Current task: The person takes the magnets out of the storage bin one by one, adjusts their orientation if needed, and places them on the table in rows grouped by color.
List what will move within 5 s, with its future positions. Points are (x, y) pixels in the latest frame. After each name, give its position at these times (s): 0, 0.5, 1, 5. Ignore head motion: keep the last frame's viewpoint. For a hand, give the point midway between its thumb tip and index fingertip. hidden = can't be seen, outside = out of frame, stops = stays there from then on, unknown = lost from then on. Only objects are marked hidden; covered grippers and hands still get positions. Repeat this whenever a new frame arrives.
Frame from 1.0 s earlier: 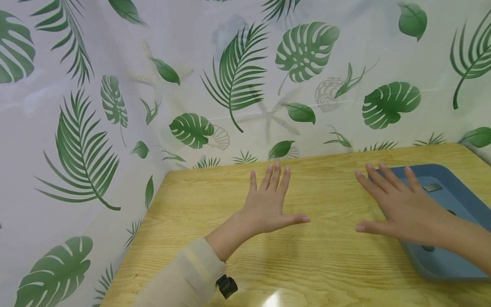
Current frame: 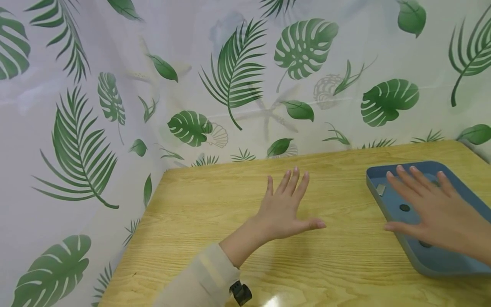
left hand: (317, 193) (328, 196) (340, 205) (431, 266)
right hand: (382, 195) (397, 197) (407, 201) unknown

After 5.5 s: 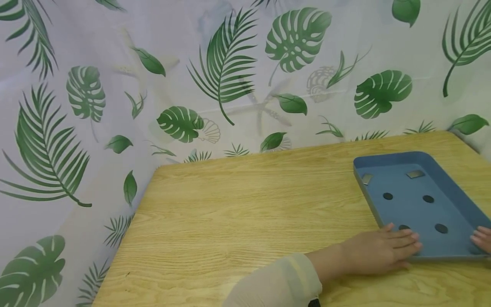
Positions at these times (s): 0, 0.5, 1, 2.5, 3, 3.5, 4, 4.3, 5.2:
blue plastic tray: (415, 204) (407, 203) (398, 200) (356, 195) (347, 195) (337, 195) (325, 195) (319, 197) (312, 199)
left hand: (407, 250) (394, 244) (383, 238) (341, 230) (332, 230) (322, 230) (308, 230) (303, 231) (294, 235)

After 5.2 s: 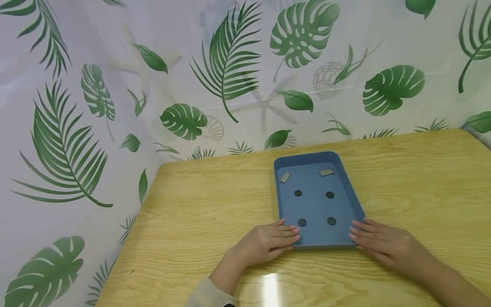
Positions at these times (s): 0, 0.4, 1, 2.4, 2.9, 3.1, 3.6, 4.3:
blue plastic tray: (317, 199) (313, 203) (312, 207) stops
round black magnet: (298, 193) (298, 193) (298, 193) (298, 193) (298, 193) (298, 193) (296, 204) (297, 202)
left hand: (299, 236) (296, 241) (293, 247) (293, 210) (295, 197) (297, 196) stops
right hand: (353, 235) (350, 241) (349, 248) stops

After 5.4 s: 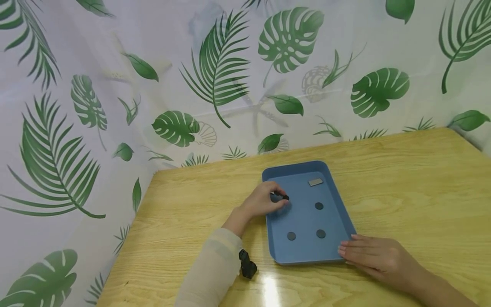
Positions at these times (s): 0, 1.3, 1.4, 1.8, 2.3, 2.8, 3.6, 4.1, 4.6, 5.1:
round black magnet: (285, 198) (259, 187) (256, 188) (246, 190) (243, 192) stops
left hand: (290, 196) (267, 186) (264, 186) (256, 189) (253, 190) (252, 190) (250, 186) (248, 188) (255, 191) (272, 197)

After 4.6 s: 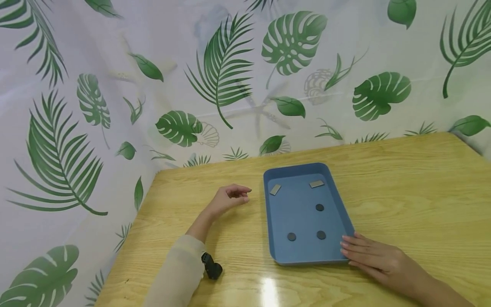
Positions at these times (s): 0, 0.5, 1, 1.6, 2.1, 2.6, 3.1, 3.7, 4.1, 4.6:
round black magnet: (292, 237) (292, 237) (292, 237) (292, 237) (292, 236) (293, 236) (294, 233) (295, 231) (294, 221) (287, 215)
left hand: (256, 191) (273, 197) (288, 208) (298, 225) (298, 229) (297, 231) (298, 228) (299, 225) (298, 218) (291, 212)

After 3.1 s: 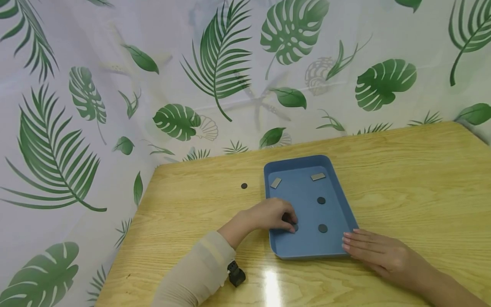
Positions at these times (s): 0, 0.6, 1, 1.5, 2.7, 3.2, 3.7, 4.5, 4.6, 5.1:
round black magnet: (295, 228) (296, 225) (295, 216) (288, 209) (239, 175) (225, 173) (217, 175) (215, 184) (215, 185) (217, 190)
left hand: (299, 222) (300, 219) (299, 212) (292, 206) (248, 176) (235, 173) (228, 176) (226, 182) stops

